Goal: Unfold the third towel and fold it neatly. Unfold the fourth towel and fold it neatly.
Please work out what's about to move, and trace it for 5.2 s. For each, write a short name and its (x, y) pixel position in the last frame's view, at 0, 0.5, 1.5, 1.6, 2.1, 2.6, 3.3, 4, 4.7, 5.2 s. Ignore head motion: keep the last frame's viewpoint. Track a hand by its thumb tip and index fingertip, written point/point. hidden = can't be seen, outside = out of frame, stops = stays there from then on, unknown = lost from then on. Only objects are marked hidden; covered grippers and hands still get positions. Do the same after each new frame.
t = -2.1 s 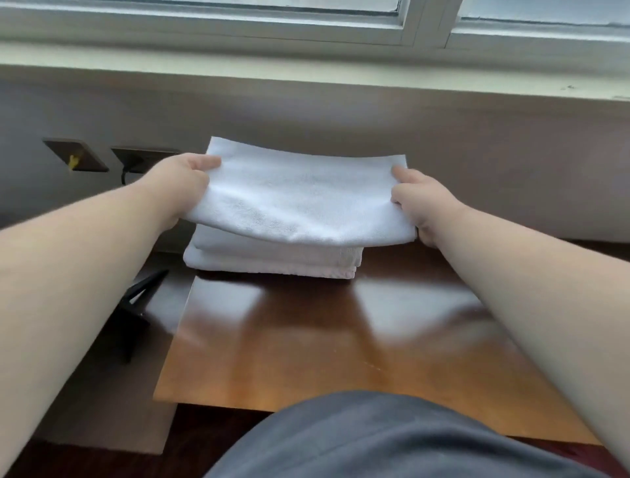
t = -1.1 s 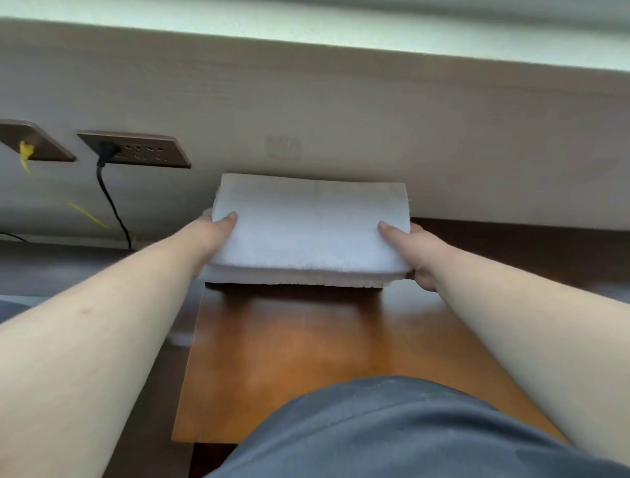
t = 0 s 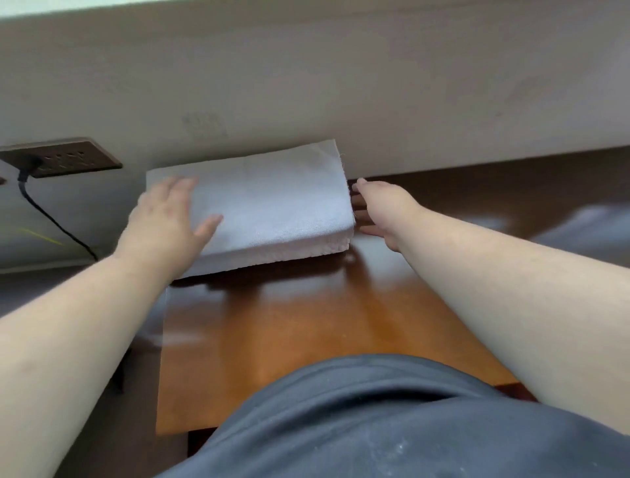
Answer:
left hand: (216, 213)/(190, 176) (155, 244)/(183, 197) (239, 226)/(233, 197) (241, 224)/(232, 194) (343, 171)/(334, 131) outside unknown
right hand: (357, 180)/(349, 190) (348, 227)/(321, 191) (289, 192)/(303, 163) (285, 183)/(302, 155) (361, 150)/(378, 114) outside unknown

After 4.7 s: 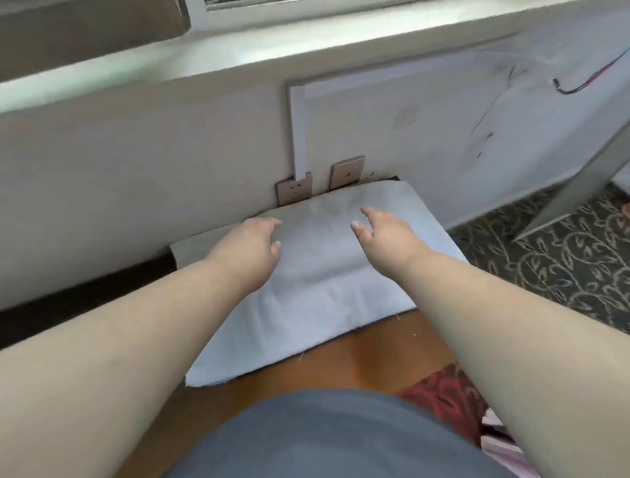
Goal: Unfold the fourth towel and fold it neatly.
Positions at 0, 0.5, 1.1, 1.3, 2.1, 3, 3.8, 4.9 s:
white towel with frayed edges: (320, 281) (320, 281) (333, 267) (330, 258) (161, 393) outside outside outside
left hand: (276, 237)/(274, 216) (282, 220)/(284, 204) (271, 231)/(253, 229) (277, 227)/(267, 230) (87, 377)/(68, 386) outside outside outside
right hand: (356, 221)/(365, 206) (346, 206)/(346, 185) (352, 202)/(364, 197) (354, 196)/(363, 193) (93, 348)/(109, 336) outside outside outside

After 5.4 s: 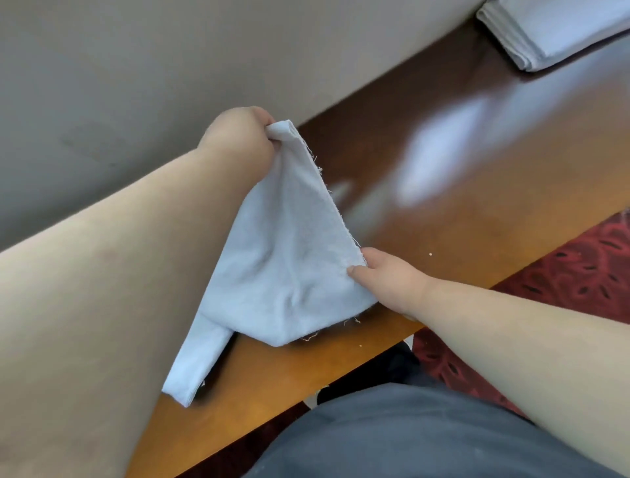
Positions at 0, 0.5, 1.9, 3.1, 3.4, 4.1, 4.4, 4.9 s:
white towel with frayed edges: (271, 261) (325, 261) (199, 337) (177, 349) (170, 365) (172, 327) (206, 314) (262, 275)
left hand: (266, 135)/(268, 143) (355, 173)/(355, 140) (170, 373)/(163, 358) (78, 408)/(109, 409) (69, 425)/(92, 433) (98, 405)/(74, 411) (184, 369)/(174, 343) (250, 345)/(236, 308)
right hand: (348, 268)/(345, 268) (420, 243)/(425, 228) (116, 307)/(98, 304) outside (24, 313)/(40, 304) (219, 305)/(218, 270) (297, 282)/(298, 239) (349, 245)/(359, 196)

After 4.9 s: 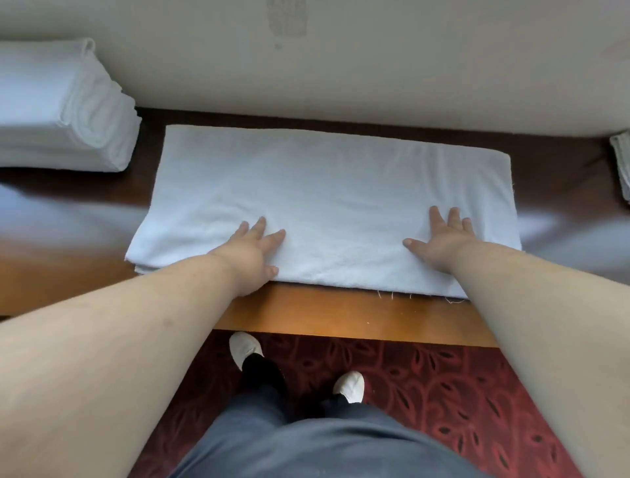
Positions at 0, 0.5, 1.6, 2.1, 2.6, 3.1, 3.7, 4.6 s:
white towel with frayed edges: (333, 207) (349, 202) (301, 211) (319, 211) (321, 209) (329, 211) (330, 205) (332, 202)
left hand: (273, 263)/(281, 226) (197, 314)/(191, 277) (113, 260)/(135, 251) (141, 226)/(141, 204) (160, 192)/(144, 189) (168, 177)/(169, 185) (173, 126)/(173, 121) (183, 197)/(188, 166)
right hand: (405, 239)/(435, 207) (253, 277)/(250, 242) (164, 268)/(160, 264) (163, 284)/(159, 255) (175, 293)/(166, 256) (159, 275)/(168, 243) (152, 279)/(163, 242) (162, 294)/(166, 259)

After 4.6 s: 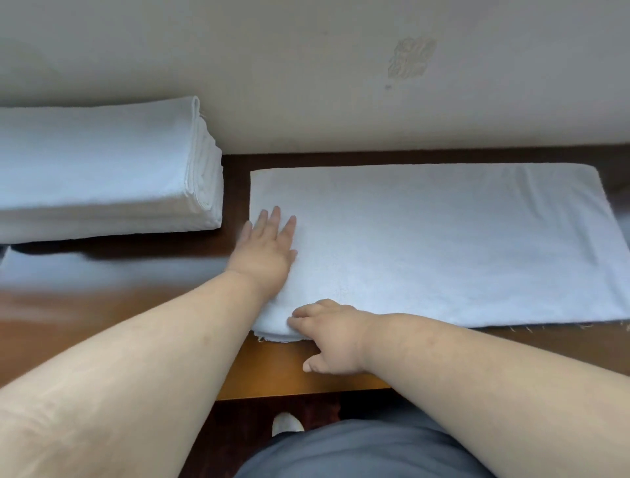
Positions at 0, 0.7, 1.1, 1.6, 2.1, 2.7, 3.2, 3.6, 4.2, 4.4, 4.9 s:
white towel with frayed edges: (438, 244) (438, 244) (438, 244) (438, 244) (470, 273) (465, 279) (471, 293) (456, 272) (452, 266) (458, 266) (451, 272)
left hand: (291, 247)/(290, 214) (278, 343)/(305, 328) (440, 306)/(453, 283) (582, 250)/(583, 236) (587, 234)/(590, 204) (587, 214)/(583, 200) (592, 221)/(571, 188) (576, 178)/(575, 166) (604, 115)/(595, 121) (618, 122)/(617, 127) (603, 152)/(610, 153)
right hand: (304, 360)/(289, 317) (407, 381)/(419, 328) (529, 350)/(542, 312) (622, 333)/(606, 289) (619, 346)/(606, 295) (629, 300)/(605, 286) outside/(616, 295) outside outside outside outside

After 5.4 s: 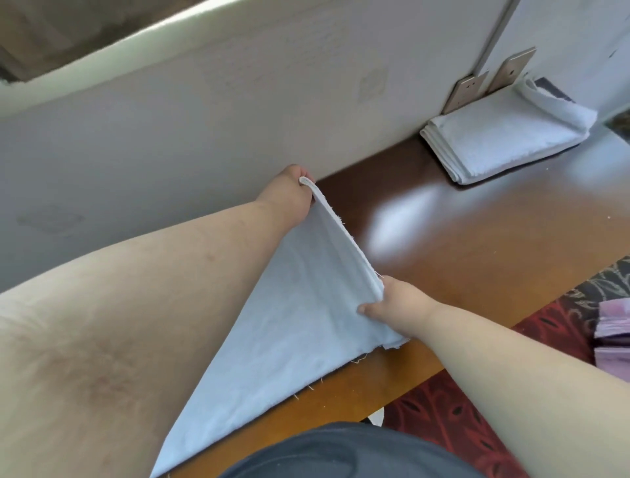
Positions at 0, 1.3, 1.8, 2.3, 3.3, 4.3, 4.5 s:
white towel with frayed edges: (261, 335) (90, 383) (94, 391) (81, 408) (154, 404) (145, 398) (143, 398)
left hand: (304, 190)/(313, 189) outside outside (39, 437)/(62, 411) (99, 454)/(120, 391) outside/(50, 467) outside/(69, 476)
right hand: (355, 303)/(364, 290) outside/(58, 467) outside (122, 360)/(118, 342) outside/(203, 435) (251, 473)/(231, 411) (242, 473)/(228, 409)

